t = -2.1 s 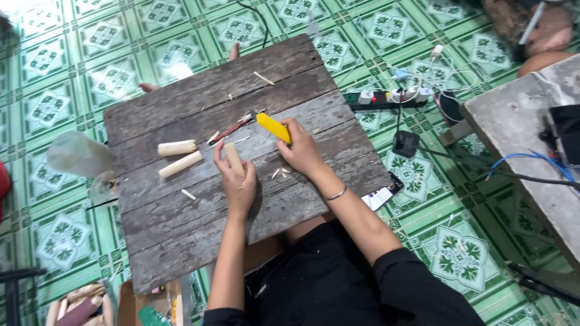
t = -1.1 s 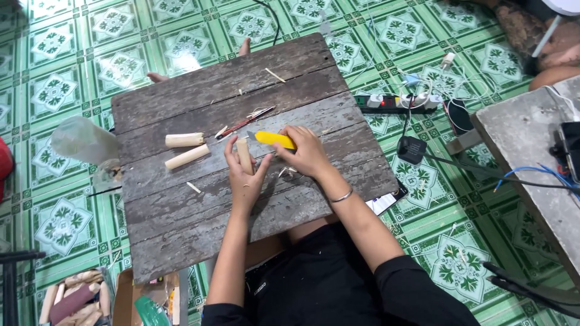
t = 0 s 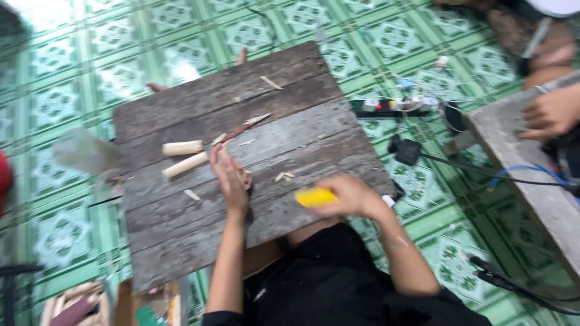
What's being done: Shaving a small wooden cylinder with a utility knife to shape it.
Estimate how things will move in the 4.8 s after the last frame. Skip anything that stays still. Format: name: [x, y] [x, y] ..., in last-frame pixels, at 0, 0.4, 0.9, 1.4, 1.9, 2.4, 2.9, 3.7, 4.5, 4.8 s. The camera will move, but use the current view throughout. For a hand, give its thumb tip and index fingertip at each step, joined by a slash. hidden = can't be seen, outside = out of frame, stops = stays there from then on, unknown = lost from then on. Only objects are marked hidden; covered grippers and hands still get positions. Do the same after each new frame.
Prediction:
yellow utility knife: [316, 197] [371, 197] [432, 197] [279, 157] [269, 151] [267, 151] [266, 150] [270, 151] [269, 151] [282, 161]
small wooden cylinder: [227, 159] [227, 159] [235, 162] [236, 161] [245, 160] [244, 162] [242, 161] [249, 159] [248, 160] [256, 163]
left hand: [226, 159]/[218, 145] [224, 158]/[221, 143] [226, 156]/[227, 141] [234, 161]/[231, 141] [265, 160]/[244, 141] [263, 159]/[243, 143] [262, 157]/[241, 142] [270, 157]/[255, 146] [268, 156]/[255, 147] [274, 164]/[261, 151]

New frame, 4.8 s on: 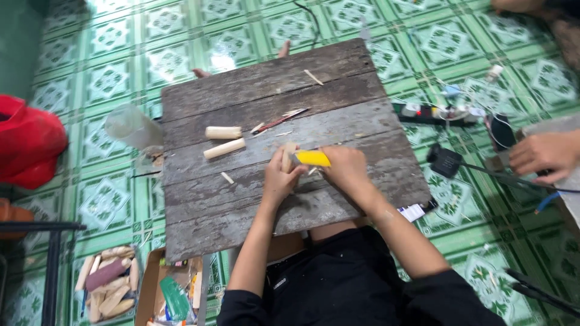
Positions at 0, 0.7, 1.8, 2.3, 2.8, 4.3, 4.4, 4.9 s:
yellow utility knife: [314, 158] [525, 168] [296, 150] [308, 147] [303, 142] outside outside outside
small wooden cylinder: [288, 158] [282, 157] [279, 154] [285, 155] [282, 148] [271, 151] [271, 150] [264, 151]
left hand: [306, 161]/[294, 146] [295, 155]/[293, 150] [299, 158]/[279, 136] [305, 154]/[293, 142] [300, 149]/[289, 138] [285, 152]/[280, 139] [285, 152]/[281, 139] [276, 151]/[275, 141]
right hand: [324, 161]/[330, 159] [521, 180]/[518, 189] [296, 156]/[301, 142] [308, 135]/[314, 146] [307, 126]/[312, 140] outside outside outside

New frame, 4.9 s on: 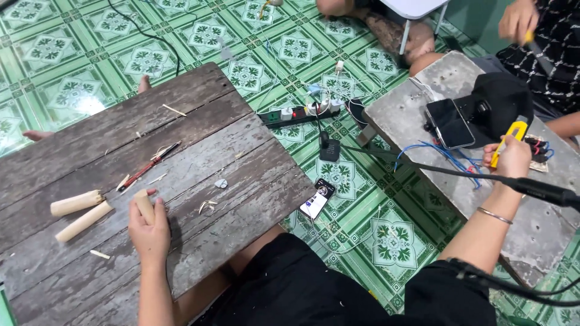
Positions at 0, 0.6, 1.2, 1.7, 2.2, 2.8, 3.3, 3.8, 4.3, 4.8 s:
yellow utility knife: [511, 139] [436, 139] [192, 177] [184, 200] [185, 198] [186, 189] [184, 193] [184, 192] stops
small wooden cylinder: [145, 207] [146, 207] [147, 211] [160, 203] stops
left hand: [160, 202]/[156, 193] [160, 202]/[156, 193] [122, 213]/[132, 183] [177, 207]/[156, 185] [186, 205]/[150, 179] [184, 199]/[159, 183] [187, 200]/[160, 180] [187, 199]/[160, 180] [184, 197]/[162, 183] [185, 194]/[161, 184]
right hand: [509, 139]/[505, 135] [435, 146]/[438, 147] [202, 187]/[188, 178] [176, 193]/[194, 193] [183, 187]/[202, 193] [188, 181]/[206, 192] [185, 181]/[204, 192] [183, 180]/[205, 192] [181, 181]/[203, 191] [178, 181]/[204, 190]

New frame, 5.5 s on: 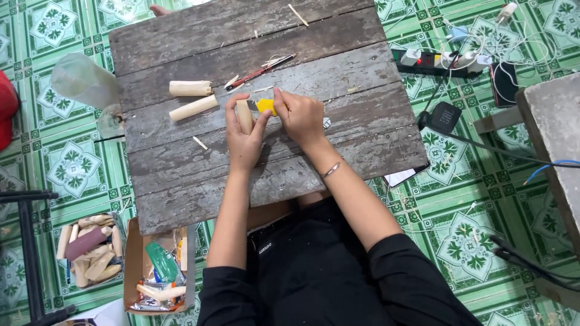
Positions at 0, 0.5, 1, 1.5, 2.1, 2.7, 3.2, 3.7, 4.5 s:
yellow utility knife: [268, 106] [268, 116] [267, 118] [268, 116] [271, 113] [272, 110] [272, 113] [294, 118] [294, 118]
left hand: [269, 112]/[247, 94] [271, 120]/[252, 91] [271, 115]/[250, 90] [271, 116]/[251, 94] [276, 119]/[254, 95] [278, 117]/[242, 88] [278, 123]/[255, 96] [283, 124]/[260, 95] [284, 124]/[259, 95]
right hand: [273, 93]/[283, 112] [269, 102]/[284, 121] [270, 100]/[285, 120] [275, 99]/[284, 120] [280, 97]/[289, 119] [275, 92]/[285, 117] [276, 97]/[285, 120] [379, 133]/outside [350, 127]/[356, 31]

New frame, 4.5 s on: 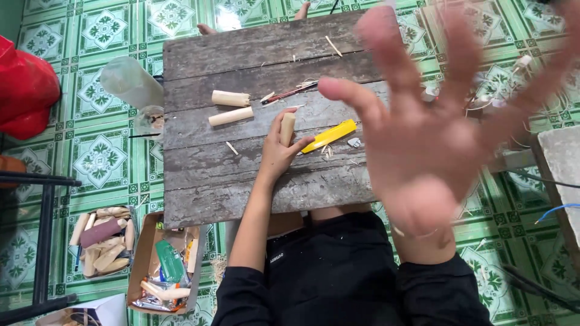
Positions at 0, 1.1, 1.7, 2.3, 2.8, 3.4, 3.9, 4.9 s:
yellow utility knife: [329, 136] [367, 94] [386, 98] [383, 111] [366, 112] [326, 92] [318, 126] [321, 125]
small wooden cylinder: [287, 129] [237, 124] [174, 171] [177, 180] [244, 146] [291, 115] [300, 115] [301, 114]
left hand: [315, 137]/[295, 110] [243, 127]/[240, 111] [184, 165]/[169, 172] [187, 176]/[172, 182] [257, 144]/[246, 136] [276, 99]/[290, 83] [304, 112]/[304, 85] [321, 132]/[303, 91]
right hand: [394, 129]/[410, 54] [359, 98]/[354, 87] [382, 99]/[369, 94] [381, 113]/[368, 109] [362, 114]/[351, 109] [330, 90]/[332, 102] [322, 112]/[335, 126] [328, 111]/[338, 128]

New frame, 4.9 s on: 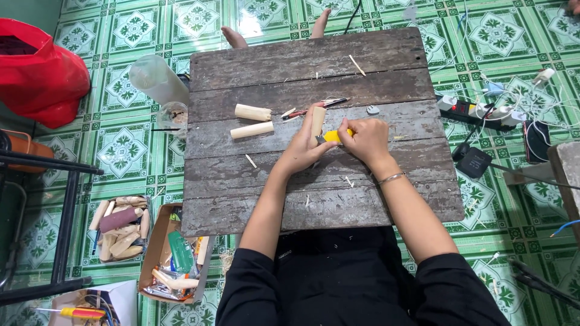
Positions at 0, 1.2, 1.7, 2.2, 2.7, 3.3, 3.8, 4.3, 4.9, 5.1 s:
yellow utility knife: [336, 136] [335, 133] [336, 127] [339, 134] [338, 130] [340, 134] [339, 131] [340, 123] stops
left hand: [337, 143]/[320, 102] [339, 141]/[320, 101] [338, 132]/[316, 97] [346, 139]/[320, 91] [342, 138]/[321, 99] [344, 141]/[323, 95] [343, 136]/[322, 96] stops
right hand: [344, 122]/[354, 140] [343, 119]/[354, 140] [345, 114]/[353, 135] [342, 118]/[355, 138] [348, 113]/[357, 139] [345, 120]/[353, 140] [347, 115]/[355, 138] stops

